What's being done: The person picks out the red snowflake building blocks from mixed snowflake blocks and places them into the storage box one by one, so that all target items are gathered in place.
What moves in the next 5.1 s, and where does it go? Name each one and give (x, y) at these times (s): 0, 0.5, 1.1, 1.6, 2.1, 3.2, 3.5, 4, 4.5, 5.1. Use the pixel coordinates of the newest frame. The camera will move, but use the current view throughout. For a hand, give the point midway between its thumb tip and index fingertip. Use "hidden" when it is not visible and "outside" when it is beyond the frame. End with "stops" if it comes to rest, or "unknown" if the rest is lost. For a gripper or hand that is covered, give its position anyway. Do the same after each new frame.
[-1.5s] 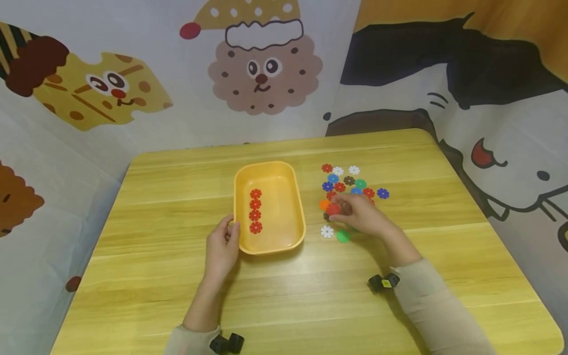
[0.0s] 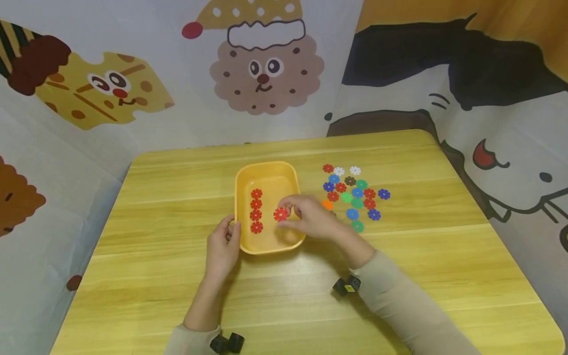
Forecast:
red snowflake block: (280, 214) (266, 226) (259, 235) (257, 242) stops
right hand: (278, 220) (264, 232) (256, 241) (257, 246) (263, 223) (305, 191) (315, 189) (329, 186) (335, 194) (336, 202)

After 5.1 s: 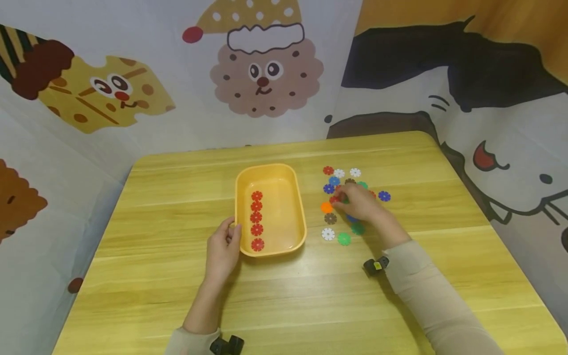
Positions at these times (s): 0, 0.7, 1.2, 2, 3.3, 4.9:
red snowflake block: (335, 199) (336, 201) (336, 199) (327, 191) (283, 187) (268, 195)
right hand: (335, 204) (337, 204) (335, 204) (325, 196) (282, 190) (265, 187)

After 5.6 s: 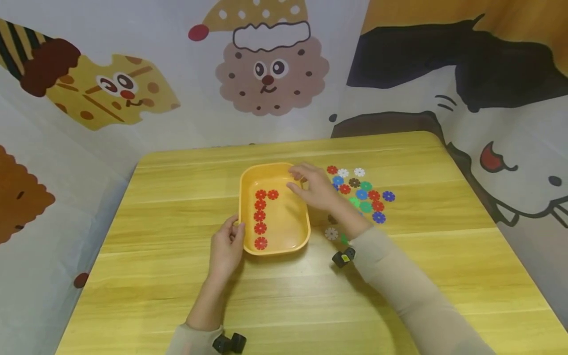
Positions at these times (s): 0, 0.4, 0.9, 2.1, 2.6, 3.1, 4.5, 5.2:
red snowflake block: (344, 189) (344, 189) (344, 189) (344, 189) (345, 191) (343, 192) (337, 188) (307, 185)
right hand: (289, 178) (301, 178) (314, 177) (341, 190) (343, 197) (343, 196) (334, 193) (305, 187)

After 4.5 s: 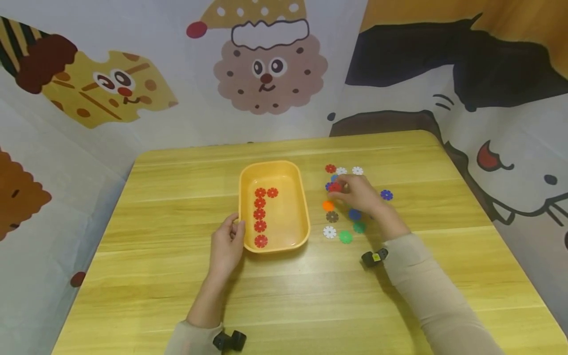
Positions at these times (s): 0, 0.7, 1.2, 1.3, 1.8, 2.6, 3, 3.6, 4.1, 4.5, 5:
red snowflake block: (335, 186) (305, 184) (288, 184) (285, 184) (270, 194) (273, 202) stops
right hand: (332, 191) (303, 186) (286, 186) (282, 187) (267, 196) (271, 205) (276, 185) (302, 180) (318, 182) (334, 181) (346, 181)

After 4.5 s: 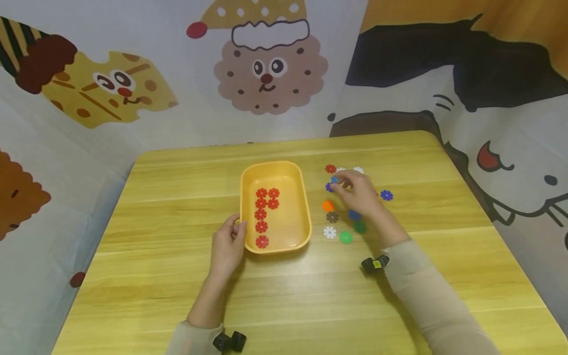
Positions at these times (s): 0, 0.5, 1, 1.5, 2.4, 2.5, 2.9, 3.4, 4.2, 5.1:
red snowflake block: (375, 193) hidden hidden hidden (373, 195) (373, 194) (374, 193) (373, 192) (354, 190) (328, 189)
right hand: (334, 181) (347, 181) (356, 184) (366, 187) (374, 194) (374, 195) (373, 193) (371, 194) (351, 193) (327, 192)

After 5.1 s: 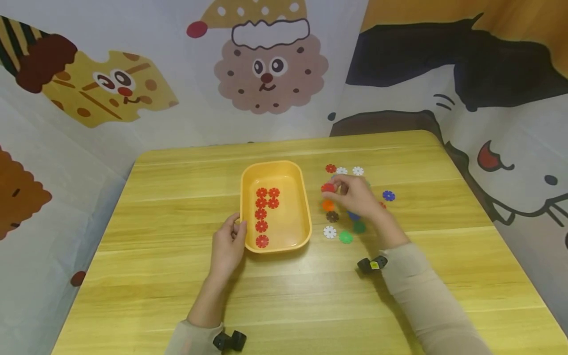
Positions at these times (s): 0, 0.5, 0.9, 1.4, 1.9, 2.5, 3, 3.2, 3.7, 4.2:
red snowflake block: (328, 188) (307, 190) (292, 194) (279, 199) (274, 205) (273, 208) (274, 214) stops
right hand: (327, 192) (305, 192) (290, 197) (276, 203) (272, 210) (270, 212) (273, 217) (271, 209) (294, 189) (321, 187)

